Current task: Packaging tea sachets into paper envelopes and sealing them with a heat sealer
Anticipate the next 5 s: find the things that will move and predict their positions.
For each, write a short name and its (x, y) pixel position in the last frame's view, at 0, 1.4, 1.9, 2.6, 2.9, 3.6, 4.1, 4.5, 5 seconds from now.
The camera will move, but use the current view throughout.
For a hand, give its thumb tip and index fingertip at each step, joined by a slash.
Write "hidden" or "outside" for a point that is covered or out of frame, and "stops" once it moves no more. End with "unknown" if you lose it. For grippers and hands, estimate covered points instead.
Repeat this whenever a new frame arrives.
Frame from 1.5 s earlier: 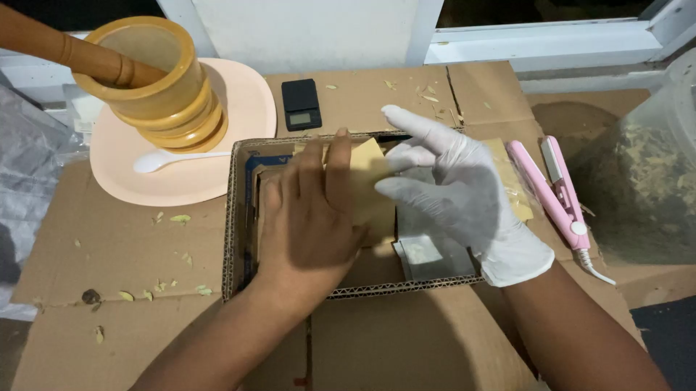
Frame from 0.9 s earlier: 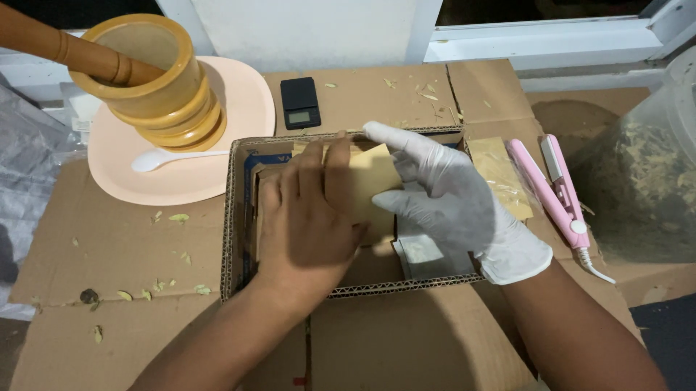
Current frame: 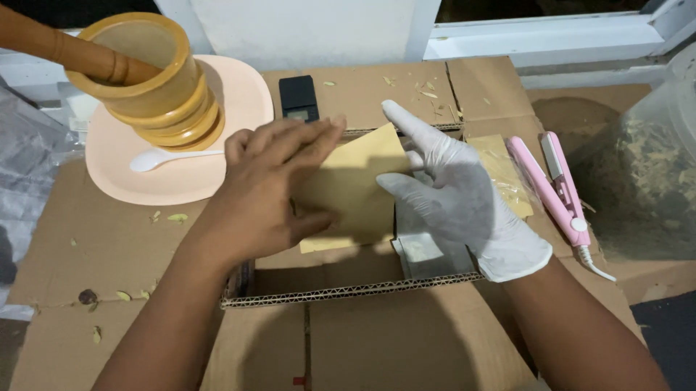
left hand: (336, 223)/(343, 124) (334, 215)/(350, 132) (336, 219)/(345, 127) (334, 212)/(342, 129) (337, 217)/(348, 137) (334, 215)/(343, 126) (337, 223)/(344, 129) (332, 221)/(338, 123) (335, 223)/(341, 128)
right hand: (380, 179)/(387, 107) (389, 189)/(384, 104) (390, 172)/(409, 74) (383, 187)/(384, 105) (388, 185)/(379, 114) (378, 195)/(374, 124) (378, 194)/(375, 121) (378, 192)/(371, 125) (375, 196)/(362, 178)

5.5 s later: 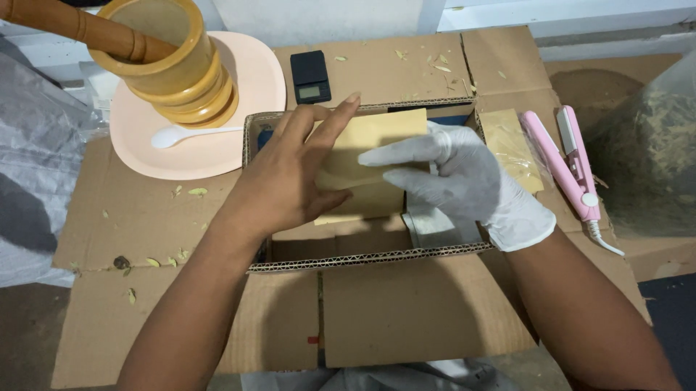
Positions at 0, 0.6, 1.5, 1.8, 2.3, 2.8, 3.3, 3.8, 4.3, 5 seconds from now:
brown paper envelope: (368, 149) (367, 148) (366, 157) (363, 158) (362, 148) (356, 157) (356, 163) (357, 163) (364, 169) (362, 167)
left hand: (348, 197)/(352, 101) (347, 194)/(351, 99) (355, 210)/(357, 102) (343, 193)/(358, 110) (348, 199)/(347, 101) (358, 203)/(351, 116) (356, 202)/(355, 123) (366, 214)/(354, 124) (370, 221)/(358, 135) (362, 211)/(347, 126)
right hand: (385, 174)/(366, 160) (396, 159)/(374, 139) (386, 162)/(364, 123) (386, 170)/(373, 102) (410, 133)/(411, 59) (392, 160)/(410, 60) (387, 161)/(396, 77) (412, 146)/(407, 77) (406, 163)/(402, 81) (393, 179)/(382, 103)

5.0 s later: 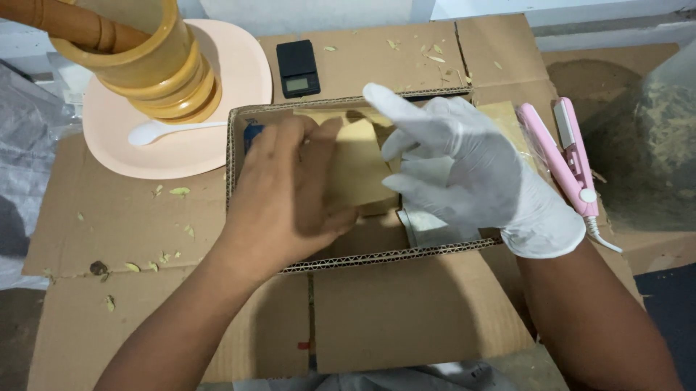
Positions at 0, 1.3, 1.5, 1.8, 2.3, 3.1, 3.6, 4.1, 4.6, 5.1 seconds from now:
brown paper envelope: (352, 166) (358, 171) (359, 172) (359, 173) (359, 174) (357, 176) stops
left hand: (354, 212)/(336, 122) (364, 215)/(350, 142) (365, 218)/(347, 135) (370, 222)/(351, 132) (364, 208)/(358, 135) (370, 216)/(349, 141) (372, 222)/(347, 152) (370, 219)/(349, 153) (370, 221)/(350, 148) (372, 222)/(352, 148)
right hand: (386, 179)/(374, 97) (381, 174)/(375, 77) (393, 176)/(375, 155) (390, 176)/(379, 155) (382, 173)/(372, 111) (386, 162)/(383, 81) (405, 161)/(412, 163) (436, 191)/(438, 169) (420, 154)/(423, 128) (416, 162)/(428, 140)

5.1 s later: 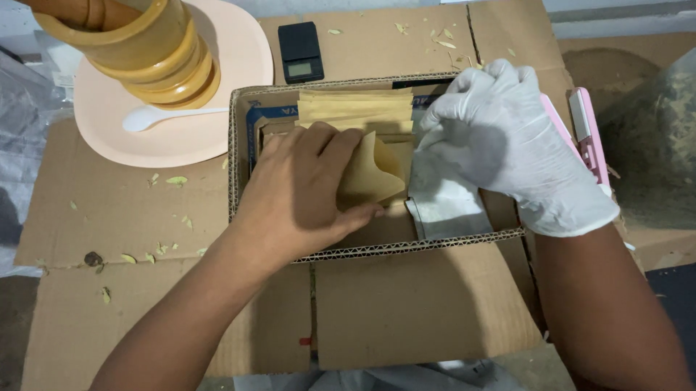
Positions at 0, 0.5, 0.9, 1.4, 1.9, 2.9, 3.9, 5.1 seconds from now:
white tea sachet: (432, 154) (434, 144) (415, 172) (398, 189) (410, 109) (408, 120) (401, 117) (387, 131)
left hand: (378, 216)/(359, 137) (378, 215)/(358, 139) (372, 214)/(353, 143) (370, 216)/(354, 139) (377, 207)/(347, 134) (375, 215)/(341, 142) (376, 216)/(343, 137) (376, 209)/(336, 126)
right hand: (424, 153)/(437, 130) (419, 151)/(405, 84) (413, 151)/(415, 122) (415, 183)/(429, 175) (438, 99)/(439, 87) (421, 105)/(411, 80) (394, 132)/(393, 75) (391, 134)/(375, 123)

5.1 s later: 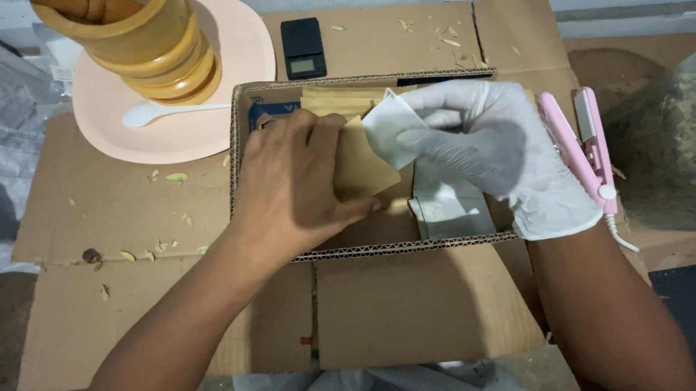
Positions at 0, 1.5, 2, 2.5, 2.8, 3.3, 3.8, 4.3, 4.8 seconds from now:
white tea sachet: (393, 130) (387, 143) (389, 145) (384, 145) (389, 153) (396, 138) hidden hidden hidden
left hand: (379, 209)/(339, 124) (374, 209)/(341, 123) (376, 208)/(343, 121) (374, 207)/(347, 125) (380, 208)/(350, 125) (341, 168)/(351, 151) (350, 167)/(350, 181) (347, 162)/(351, 166) (343, 163)/(350, 157)
right hand: (396, 132)/(380, 121) (391, 148)/(387, 124) (397, 154)/(386, 111) (394, 163)/(379, 104) (386, 193)/(377, 92) (401, 162)/(389, 75) (385, 179)/(378, 73) (389, 164)/(397, 58) (392, 160)/(400, 58)

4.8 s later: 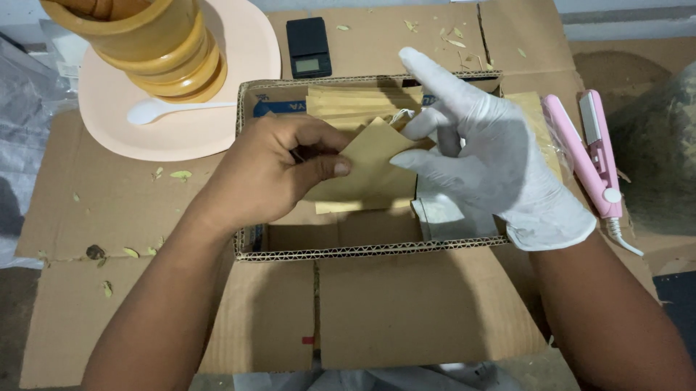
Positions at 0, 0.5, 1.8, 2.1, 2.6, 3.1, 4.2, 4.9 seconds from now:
brown paper envelope: (362, 163) (363, 167) (369, 169) (370, 174) (368, 175) (372, 173) stops
left hand: (349, 164)/(356, 157) (349, 167)/(356, 164) (355, 184)/(371, 154) (355, 187)/(370, 163) (357, 185)/(353, 171) (348, 177)/(346, 165) (357, 177)/(336, 141) (353, 157)/(334, 166)
right hand: (398, 161)/(408, 60) (395, 165)/(394, 89) (391, 177)/(386, 68) (397, 177)/(377, 84) (392, 171)/(386, 79) (421, 138)/(434, 37) (411, 142)/(411, 69) (409, 150)/(400, 71)

